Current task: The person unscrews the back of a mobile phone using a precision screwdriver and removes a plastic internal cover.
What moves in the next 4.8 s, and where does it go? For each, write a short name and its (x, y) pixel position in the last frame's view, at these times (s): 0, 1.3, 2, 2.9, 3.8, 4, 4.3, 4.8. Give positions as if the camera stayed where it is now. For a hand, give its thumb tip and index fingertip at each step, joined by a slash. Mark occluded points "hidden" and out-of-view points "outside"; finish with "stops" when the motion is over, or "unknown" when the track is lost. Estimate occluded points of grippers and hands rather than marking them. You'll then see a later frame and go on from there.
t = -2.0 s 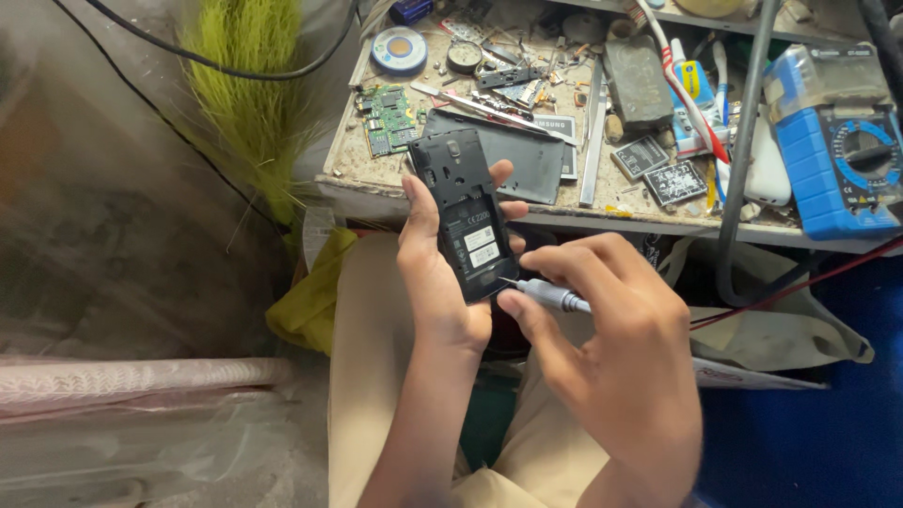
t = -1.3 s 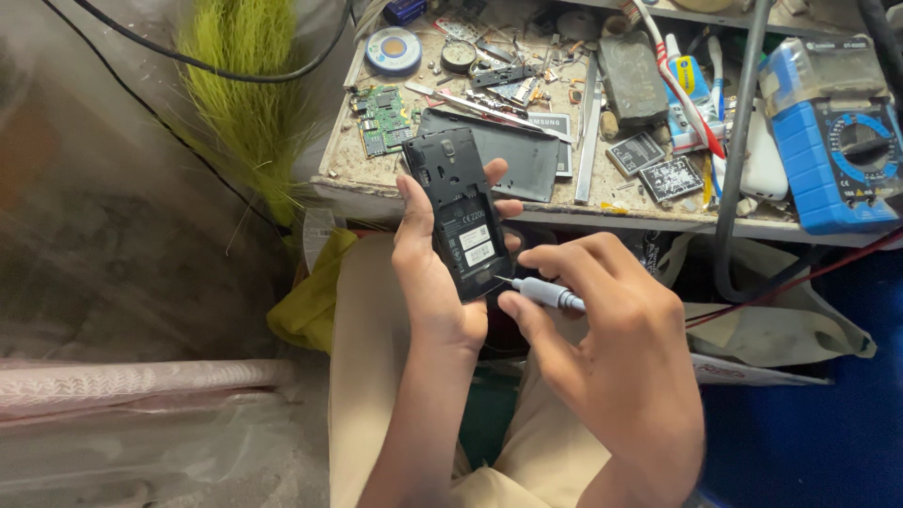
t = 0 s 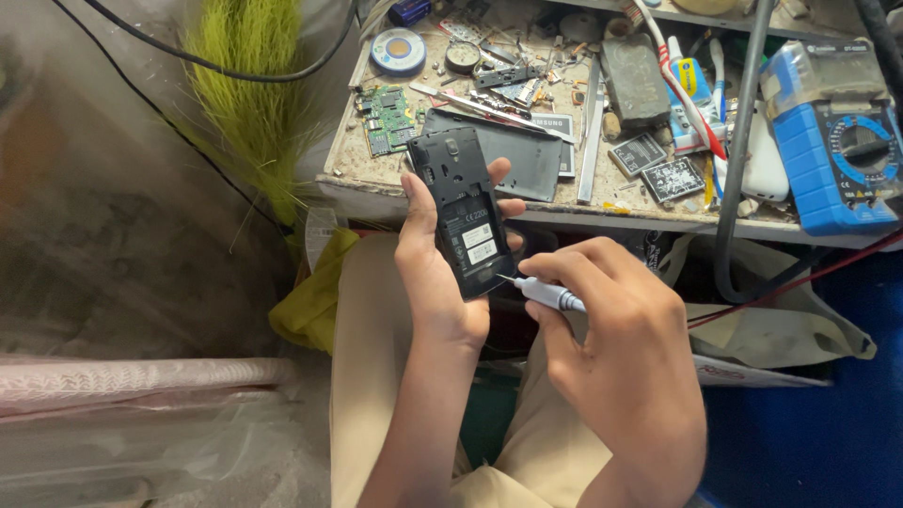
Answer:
gray precision screwdriver: (549, 294) (549, 288) (535, 295) (527, 290) (539, 291) (551, 289) stops
right hand: (533, 303)/(532, 263) (529, 291)/(526, 248) (527, 309)/(508, 258) (518, 296)/(498, 254) (542, 306)/(504, 255) (520, 302)/(524, 238) (535, 293)/(520, 241) (515, 303)/(524, 240)

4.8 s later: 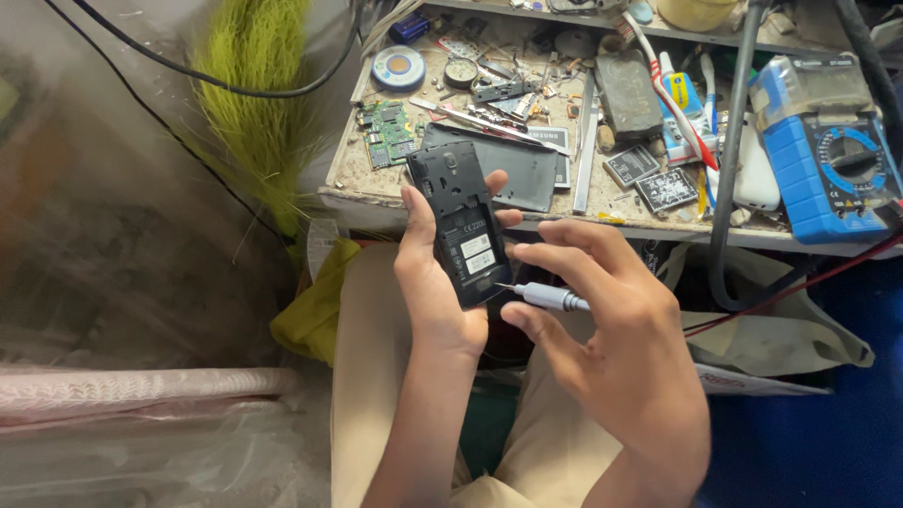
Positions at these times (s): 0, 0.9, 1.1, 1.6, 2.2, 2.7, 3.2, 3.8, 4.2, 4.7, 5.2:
gray precision screwdriver: (549, 296) (554, 296) (544, 291) (544, 298) (558, 292) (540, 296) (529, 290) (529, 293) (529, 295) (539, 298) (552, 290)
right hand: (514, 311)/(523, 249) (530, 309)/(533, 246) (534, 276)/(543, 238) (543, 321)/(509, 264) (532, 291)/(522, 247) (568, 315)/(505, 261) (535, 297)/(512, 257) (570, 328)/(493, 276) (537, 275)/(515, 244) (555, 315)/(500, 263) (534, 276)/(535, 237)

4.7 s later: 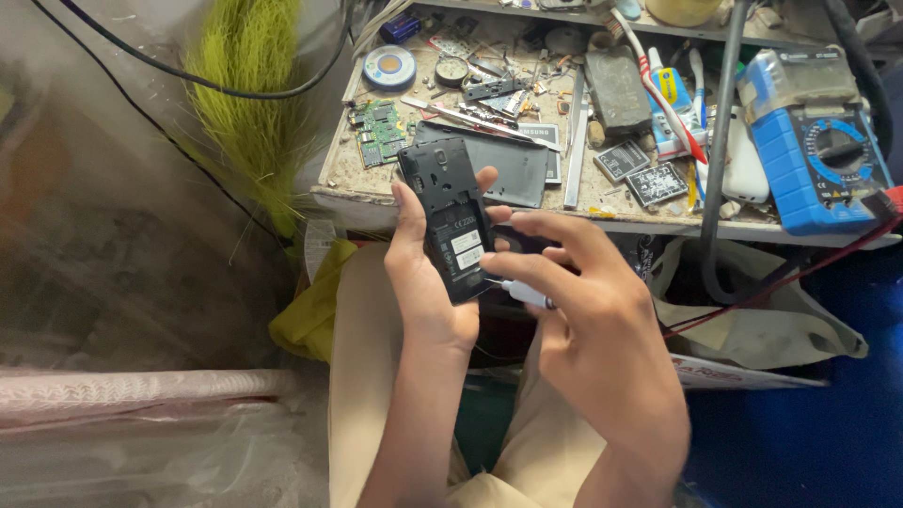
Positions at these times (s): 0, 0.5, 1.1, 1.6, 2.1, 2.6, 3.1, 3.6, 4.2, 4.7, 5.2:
gray precision screwdriver: (529, 294) (542, 285) (524, 301) (507, 286) (511, 293) (515, 300) hidden hidden hidden hidden (514, 298)
right hand: (545, 310)/(489, 259) (524, 272)/(524, 233) (539, 311)/(485, 264) (511, 274)/(498, 241) (529, 320)/(465, 282) (544, 310)/(486, 261) (520, 294)/(484, 259) (543, 324)/(476, 277) (515, 315)/(465, 285) (498, 338)/(469, 279) (521, 342)/(453, 301)

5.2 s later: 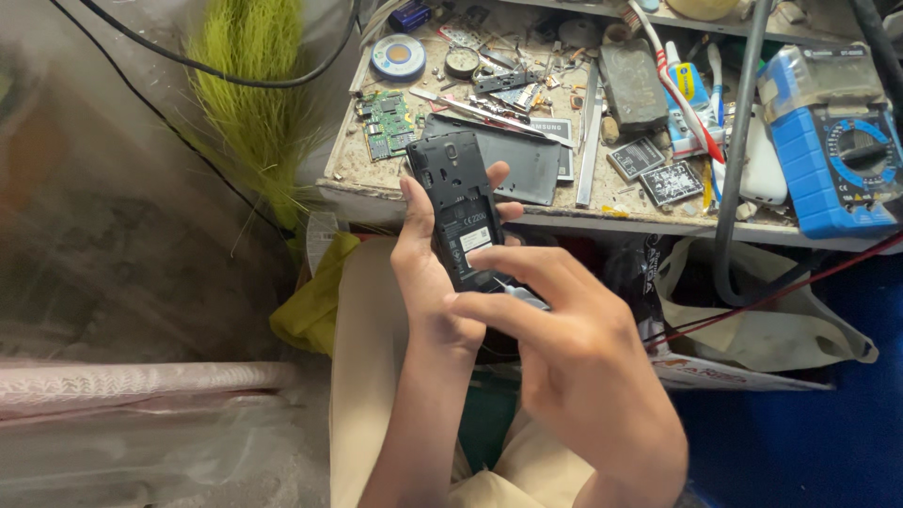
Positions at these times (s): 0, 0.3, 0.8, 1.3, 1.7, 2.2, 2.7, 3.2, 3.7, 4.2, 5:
gray precision screwdriver: (525, 296) (516, 306) (528, 301) (540, 296) (539, 303) (510, 283) (514, 286) (515, 286) (516, 287) (501, 279) (509, 284)
right hand: (530, 341)/(462, 298) (515, 350)/(445, 314) (537, 305)/(493, 260) (509, 305)/(502, 259) (519, 312)/(494, 269) (530, 292)/(498, 254) (526, 276)/(508, 247) (517, 312)/(475, 281) (522, 318)/(472, 296) (507, 316)/(472, 289) (527, 297)/(499, 260)

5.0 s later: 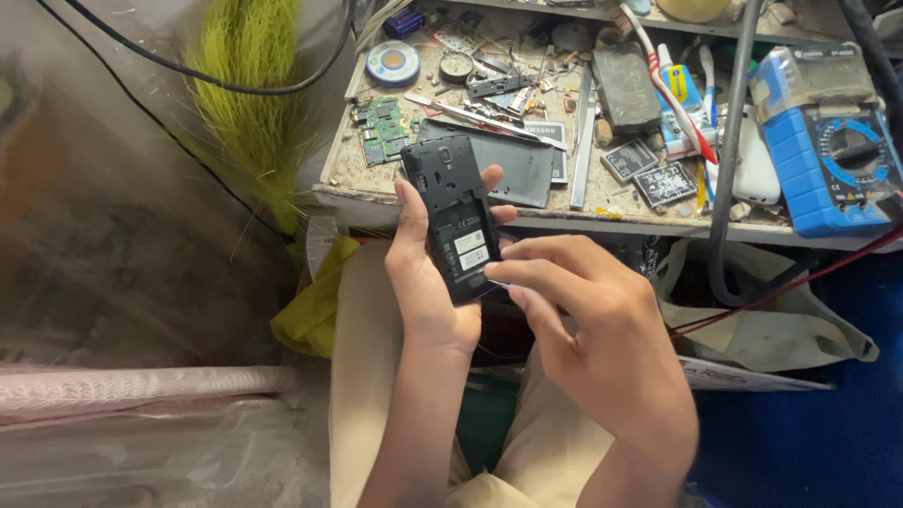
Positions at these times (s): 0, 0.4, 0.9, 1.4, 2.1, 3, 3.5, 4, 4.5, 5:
gray precision screwdriver: (504, 286) (516, 292) (530, 299) (544, 306) (552, 307) (535, 308) (539, 306) (544, 306) (543, 304) (537, 315)
right hand: (522, 299)/(494, 263) (498, 311)/(480, 273) (487, 312)/(478, 273) (516, 310)/(540, 292) (513, 286)/(532, 288) (504, 317)/(509, 288) (508, 311)/(528, 295) (518, 302)/(534, 290) (509, 294)/(537, 283) (501, 317)/(515, 291)

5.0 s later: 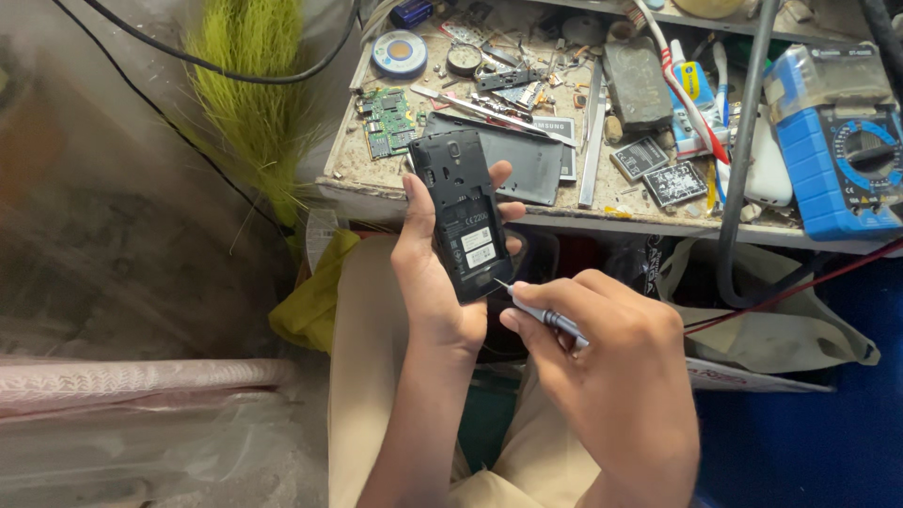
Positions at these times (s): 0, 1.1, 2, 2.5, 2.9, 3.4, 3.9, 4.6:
gray precision screwdriver: (545, 313) (540, 307) (548, 304) (563, 306) (554, 298) (546, 302) (545, 308) (537, 315)
right hand: (508, 315)/(522, 288) (514, 317)/(526, 279) (508, 299)/(544, 278) (523, 276)/(569, 287) (515, 298)/(570, 286) (493, 305)/(549, 298) (519, 315)/(538, 306) (515, 320)/(516, 299)

